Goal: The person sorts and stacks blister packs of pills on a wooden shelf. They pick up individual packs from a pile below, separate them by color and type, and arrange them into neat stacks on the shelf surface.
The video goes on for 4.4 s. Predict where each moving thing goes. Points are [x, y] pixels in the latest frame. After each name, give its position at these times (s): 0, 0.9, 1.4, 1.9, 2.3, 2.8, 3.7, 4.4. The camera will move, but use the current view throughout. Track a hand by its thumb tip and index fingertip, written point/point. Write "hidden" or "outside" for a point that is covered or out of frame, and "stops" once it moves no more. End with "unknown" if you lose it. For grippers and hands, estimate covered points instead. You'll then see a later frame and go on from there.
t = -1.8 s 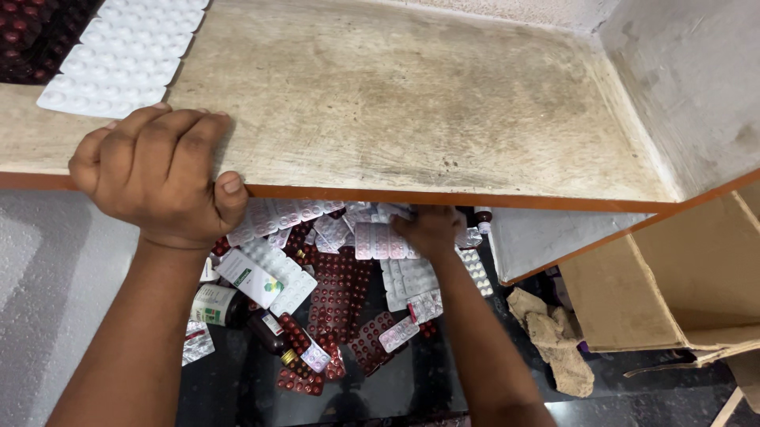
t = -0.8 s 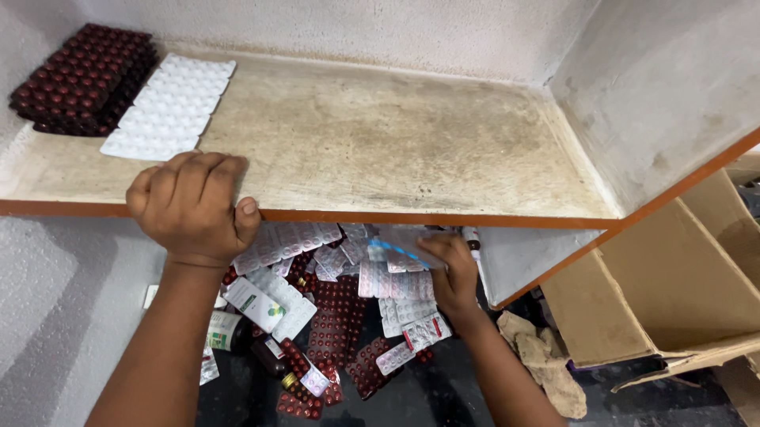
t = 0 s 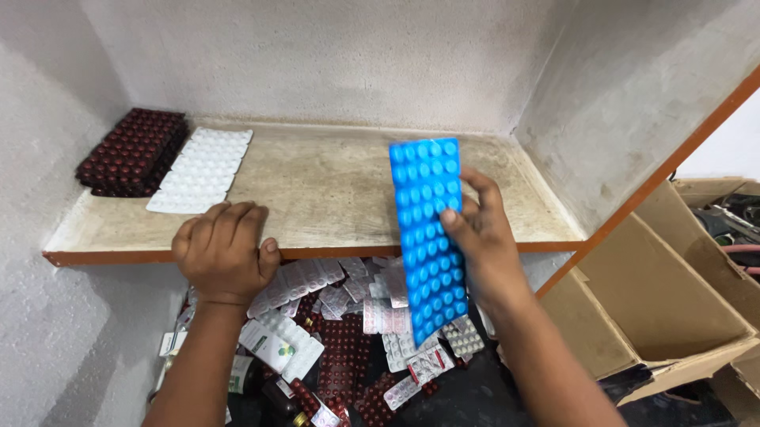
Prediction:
blue blister pack: [430, 235] [325, 176] [295, 170] stops
red pill blister pack: [391, 317] [391, 317] [391, 317] [391, 317] [391, 317] [391, 317] [402, 307] [404, 334]
right hand: [445, 216]/[458, 178] [307, 213]/[320, 169] [277, 207]/[287, 164] [275, 216]/[279, 172] [275, 219]/[274, 179] [352, 304]/[348, 271] [414, 308]/[411, 294] [427, 332]/[437, 328]

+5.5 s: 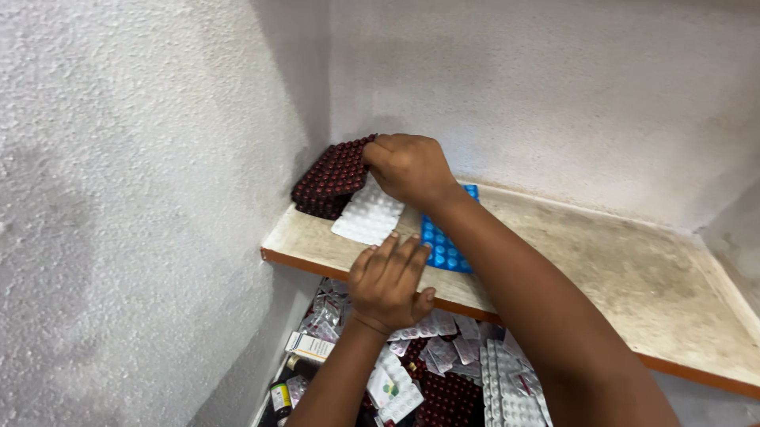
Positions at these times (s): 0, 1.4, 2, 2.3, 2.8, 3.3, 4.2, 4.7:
blue blister pack: hidden hidden [439, 325] [439, 325] [409, 324] [443, 330] [509, 256] [465, 208]
right hand: [372, 162]/[374, 161] [373, 132]/[360, 129] [580, 338]/[568, 351] [498, 357]/[487, 358] [432, 325]/[421, 302] [490, 346]/[488, 337] [547, 302]/[550, 288] [486, 223]/[486, 213]

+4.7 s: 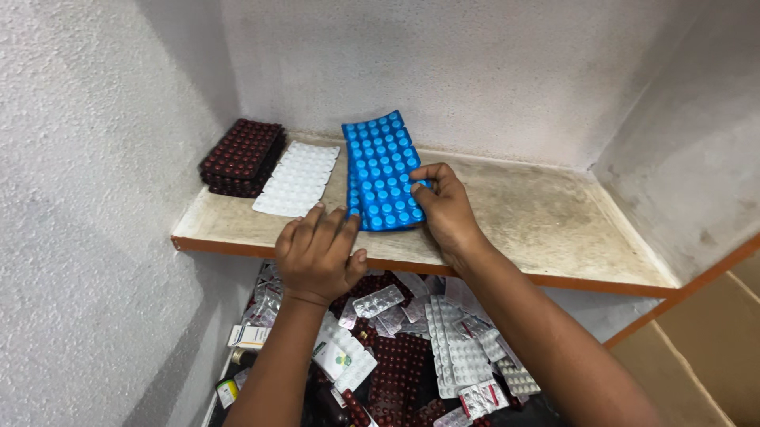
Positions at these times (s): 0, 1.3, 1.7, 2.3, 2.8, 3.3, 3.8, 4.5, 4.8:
blue blister pack: [388, 171] [377, 187] stops
right hand: [411, 183]/[410, 174] [390, 236]/[397, 196] [387, 237]/[396, 208] [387, 237]/[397, 203] [390, 241]/[403, 191] [452, 284]/[466, 239] [504, 327]/[496, 321] [469, 378]/[464, 333] [509, 337]/[504, 319]

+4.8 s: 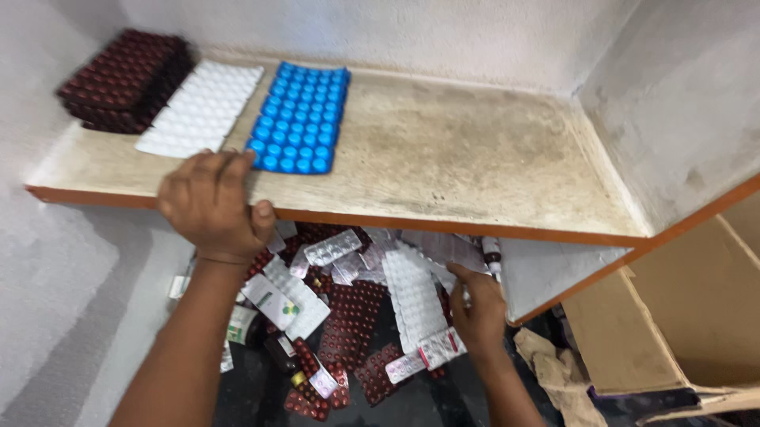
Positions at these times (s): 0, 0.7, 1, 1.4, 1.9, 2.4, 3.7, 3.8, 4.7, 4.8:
white blister pack: [416, 297] [355, 300] [295, 291] [319, 314] [178, 181] [205, 79] [214, 100] [212, 99] [202, 102] [202, 102]
left hand: [265, 194]/[250, 152] [301, 361]/[292, 298] [285, 337]/[293, 297] [300, 334]/[266, 281] [165, 236]/[136, 184] [212, 127]/[199, 64] [196, 152]/[212, 111] [200, 155]/[211, 110] [192, 152]/[197, 102] [188, 153]/[183, 97]
right hand: [458, 283]/[453, 265] [388, 405]/[389, 405] [316, 408]/[315, 399] [343, 335]/[344, 287] [354, 173]/[355, 135] [371, 146]/[374, 118] [375, 149]/[374, 128] [375, 148]/[374, 127] [375, 144]/[373, 127] [379, 142]/[375, 126]

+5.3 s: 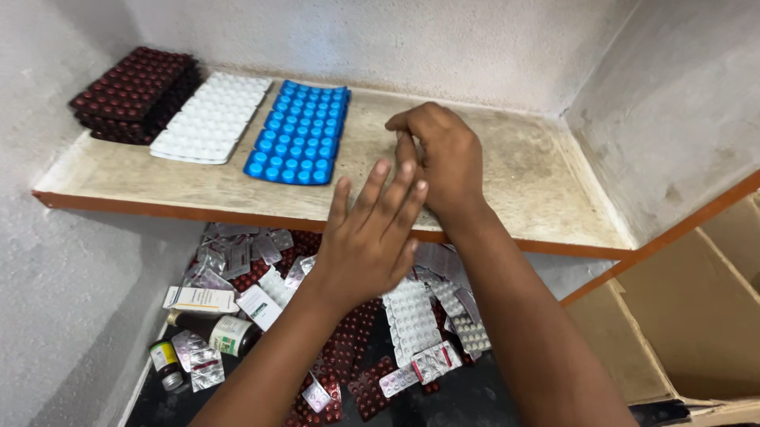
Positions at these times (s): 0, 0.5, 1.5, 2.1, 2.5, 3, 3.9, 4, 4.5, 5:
white blister pack: [411, 320] [411, 320] [404, 309] [429, 323] [377, 303] [294, 271] [225, 80] [227, 84] [226, 98] [229, 99]
left hand: [407, 236]/[418, 186] [414, 228]/[426, 180] [416, 235]/[425, 186] [407, 254]/[420, 203] [382, 402]/[365, 334] [352, 356]/[268, 262] [235, 147]/[200, 129] [239, 146]/[204, 133] [244, 143]/[202, 132] [244, 143]/[204, 123]
right hand: [401, 134]/[393, 126] [452, 262]/[453, 273] [391, 323]/[418, 276] [419, 375]/[453, 336] [368, 374]/[439, 304] [329, 336]/[334, 281] [391, 155]/[402, 124] [391, 154]/[401, 125] [394, 154]/[400, 131] [394, 156]/[399, 136]

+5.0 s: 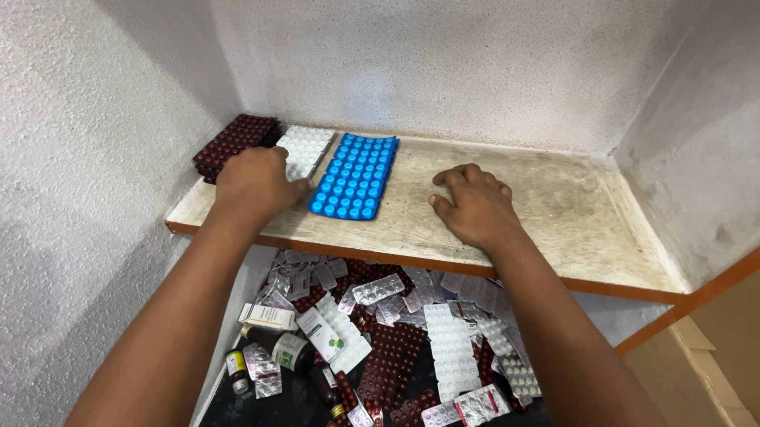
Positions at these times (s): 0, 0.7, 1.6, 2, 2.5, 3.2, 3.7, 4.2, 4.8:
white blister pack: [451, 352] [451, 352] [446, 344] [453, 335] [471, 370] [397, 295] [283, 138] [303, 151] [306, 152]
left hand: [308, 190]/[280, 175] [430, 267]/[435, 248] [428, 261]/[435, 252] [427, 262]/[433, 256] [429, 319]/[435, 268] [343, 352]/[340, 255] [288, 172]/[237, 148] [319, 175]/[275, 168] [322, 181]/[273, 163]
right hand: [433, 199]/[440, 180] [446, 189]/[441, 176] [433, 383]/[462, 329] [441, 367]/[479, 322] [469, 420]/[504, 373] [443, 359]/[484, 293] [425, 230]/[441, 185] [426, 232]/[437, 190] [428, 232]/[437, 198]

